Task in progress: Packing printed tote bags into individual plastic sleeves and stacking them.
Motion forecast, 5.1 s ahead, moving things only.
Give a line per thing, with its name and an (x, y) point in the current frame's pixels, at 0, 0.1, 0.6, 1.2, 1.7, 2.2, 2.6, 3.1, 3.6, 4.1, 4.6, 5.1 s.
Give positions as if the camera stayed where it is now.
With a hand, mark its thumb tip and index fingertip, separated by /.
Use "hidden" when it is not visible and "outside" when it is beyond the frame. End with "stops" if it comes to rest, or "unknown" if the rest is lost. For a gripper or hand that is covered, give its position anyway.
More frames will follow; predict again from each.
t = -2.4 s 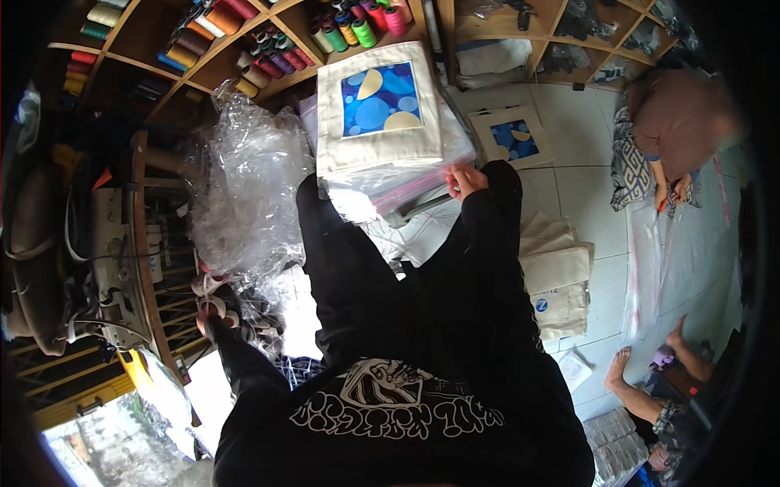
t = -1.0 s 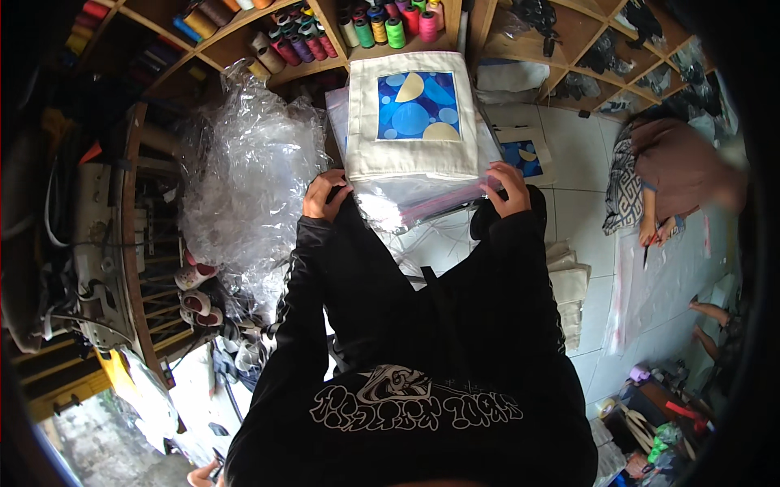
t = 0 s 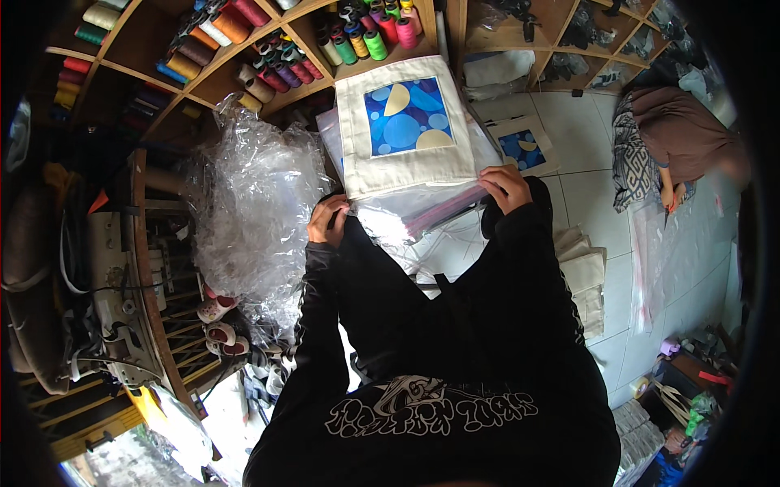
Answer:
printed tote bag in clear plastic sleeve: (405, 127) (405, 126) (407, 128) (407, 127) (406, 122) (406, 116) (401, 106) (398, 100) (402, 101) (406, 111) (395, 115) (482, 66)
left hand: (345, 208)/(343, 203) (345, 207)/(343, 203) (342, 203)/(344, 202) (345, 196)/(344, 198) (354, 182)/(349, 165) (407, 166)/(407, 140) (409, 115)/(403, 87) (406, 118)/(400, 93) (405, 117)/(398, 89) (379, 132)/(350, 106) (342, 130)/(334, 119) (388, 151)/(386, 124)
right hand: (484, 185)/(486, 179) (485, 183)/(486, 178) (486, 175)/(487, 173) (477, 167)/(487, 176) (476, 158)/(481, 147) (426, 162)/(424, 137) (415, 118)/(413, 92) (412, 119)/(409, 97) (414, 119)/(410, 95) (430, 124)/(444, 95) (433, 128)/(452, 111) (472, 204)/(519, 133)

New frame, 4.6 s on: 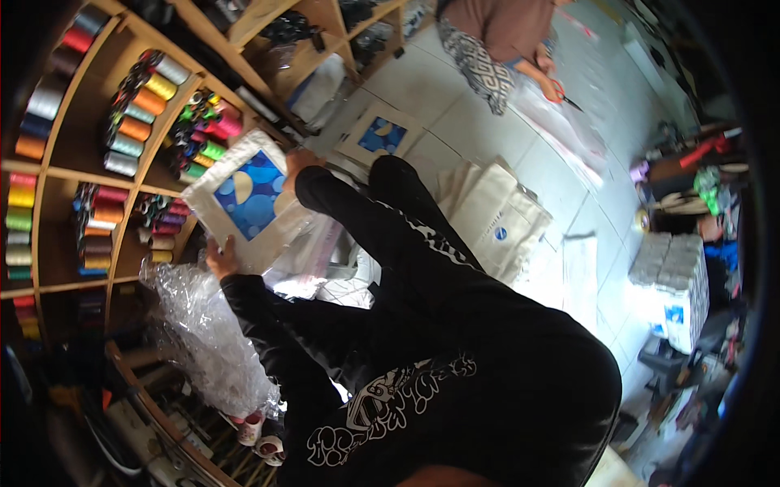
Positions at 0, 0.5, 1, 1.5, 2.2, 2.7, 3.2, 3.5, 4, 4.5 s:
printed tote bag in clear plastic sleeve: (252, 200) (235, 150) (524, 182) (498, 234) (497, 231) (495, 217) (493, 219) (493, 219) (492, 220) hidden
left hand: (229, 236)/(219, 231) (233, 246)/(222, 230) (507, 266)/(517, 235) (461, 258)/(461, 235) (470, 253)/(470, 233) (463, 249)/(464, 228) (393, 242)/(395, 221) (351, 234)/(349, 217) (371, 236)/(371, 218) (378, 237)/(379, 218)
right hand: (286, 186)/(293, 161) (308, 237)/(313, 156) (547, 205)/(538, 198) (518, 247)/(516, 248) (495, 245)/(517, 230) (453, 240)/(470, 210) (464, 232)/(483, 202) (468, 237)/(488, 207) (472, 240)/(491, 214) unknown

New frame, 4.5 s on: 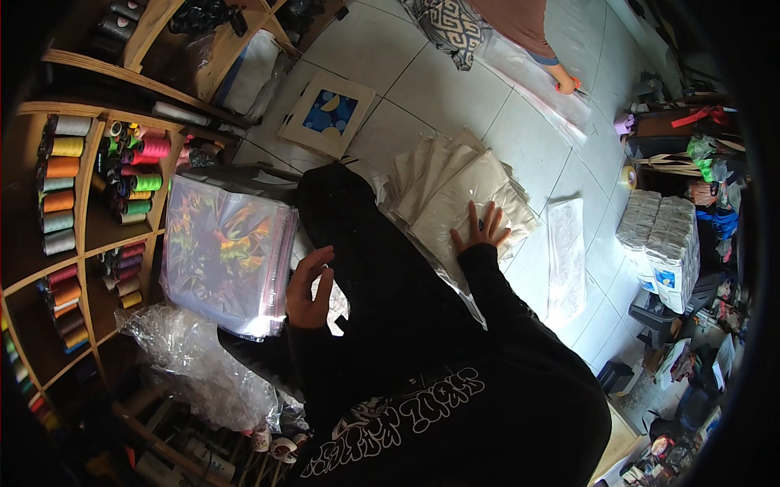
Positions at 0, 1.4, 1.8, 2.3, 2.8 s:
left hand: (328, 273)/(325, 251) (261, 278)/(244, 266) (285, 272)/(251, 270) (289, 278)/(258, 274) (290, 273)/(258, 266)

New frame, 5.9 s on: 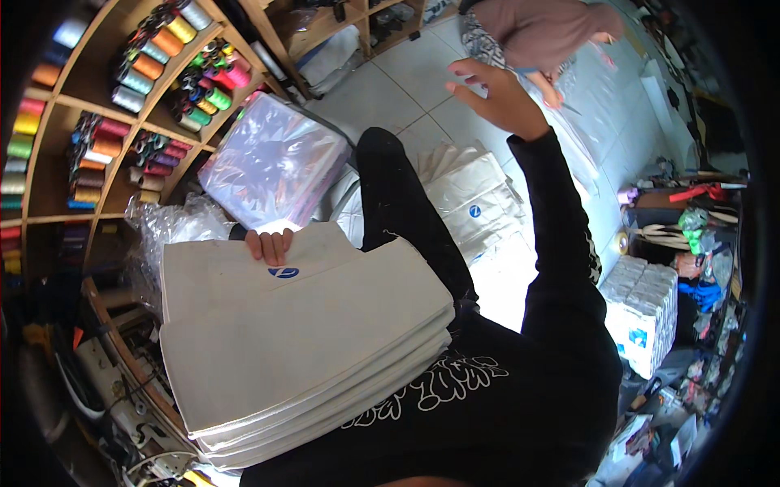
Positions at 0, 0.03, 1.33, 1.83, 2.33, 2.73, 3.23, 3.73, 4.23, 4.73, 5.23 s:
stack of cream tote bags with blue print: (299, 341) (300, 339) (439, 181) (395, 235) (396, 238) (388, 232) (369, 266) stops
cream tote bag with blue print: hidden hidden (444, 178) (394, 228) (391, 231) (383, 225) (367, 267) stops
clear plastic sleeve: (275, 161) (275, 161) (275, 161) (275, 161) (275, 161) (271, 158) (271, 151) (265, 151) (254, 159) (248, 157) (238, 158)
left hand: (255, 273)/(257, 264) (257, 272)/(258, 262) (403, 221)/(379, 186) (384, 309)/(401, 301) (306, 187)/(292, 171) (299, 174)/(293, 164) (268, 149)/(267, 148) (267, 143)/(263, 141) (224, 147)/(234, 135) (206, 160)/(217, 150) (207, 195)/(204, 195)
right hand: (454, 87)/(457, 68) (455, 96)/(454, 75) (507, 191)/(499, 180) (426, 187)/(429, 178) (400, 195)/(415, 180) (401, 200)/(397, 166) (293, 174)/(299, 160) (278, 150)/(280, 150) (257, 172)/(235, 145) (247, 135)/(250, 134) (223, 92)/(223, 88)

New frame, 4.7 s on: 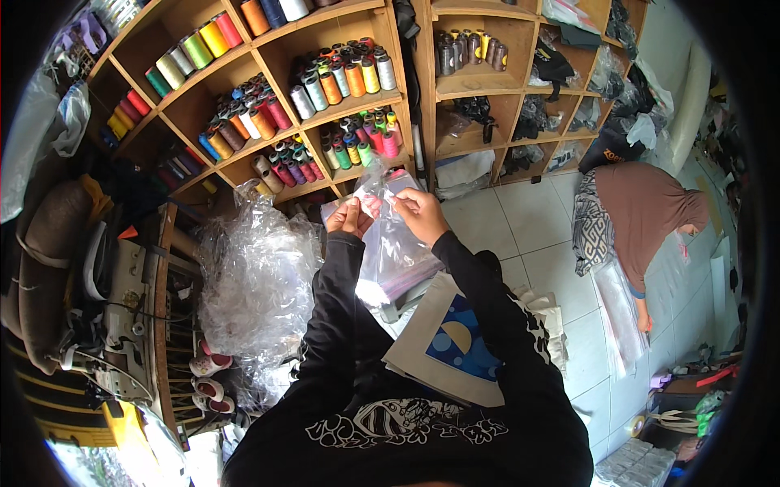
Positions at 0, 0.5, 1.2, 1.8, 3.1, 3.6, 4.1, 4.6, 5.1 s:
clear plastic sleeve: (384, 219) (374, 215) (390, 228) (401, 218) (422, 207) (441, 202) (412, 189) (411, 225) (396, 236)
left hand: (351, 199)/(362, 198) (329, 225)/(324, 223) (369, 221)/(370, 214) (399, 236)/(400, 209) (407, 274)/(408, 263) (413, 289)/(412, 275) (429, 302)/(365, 251) (403, 270)/(402, 255) (407, 289)/(400, 253)
right hand: (394, 202)/(396, 203) (399, 159)/(400, 156) (386, 241)/(384, 232) (384, 220)/(371, 197) (474, 160)/(450, 136) (477, 152)/(445, 132) (373, 188)/(385, 136) (380, 206)/(381, 189) (375, 248)/(370, 232)

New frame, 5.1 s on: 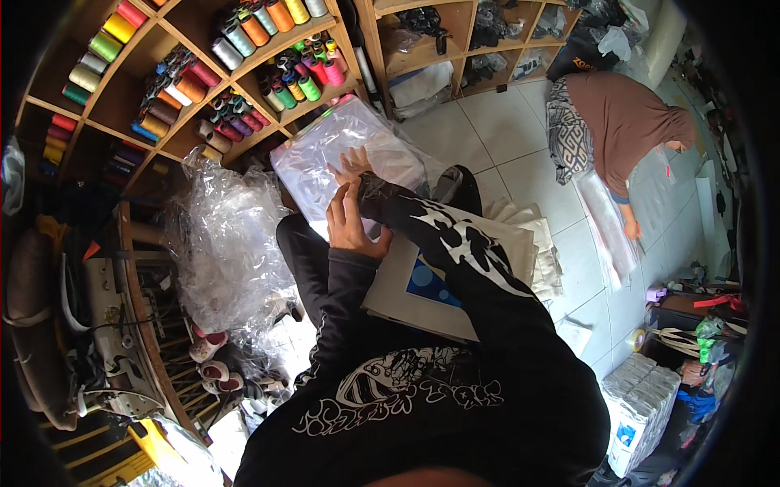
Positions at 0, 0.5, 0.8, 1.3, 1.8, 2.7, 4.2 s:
cream tote bag with blue print: (431, 280) (431, 280) (452, 263) (458, 273) (514, 218) (443, 287) (404, 199)
clear plastic sleeve: (360, 164) (349, 165) (351, 163) (349, 163) (349, 168) (350, 170) (322, 154)
left hand: (378, 222)/(362, 184) (316, 200)/(314, 194) (337, 203)/(331, 207) (327, 203)/(335, 190) (336, 201)/(347, 193) (321, 202)/(331, 188) (331, 205)/(338, 159)
right hand: (339, 181)/(331, 165) (362, 247)/(352, 230) (462, 246)/(473, 209) (494, 255)/(495, 243) (580, 260)/(577, 242) (474, 292)/(480, 263) (430, 184)/(425, 148)

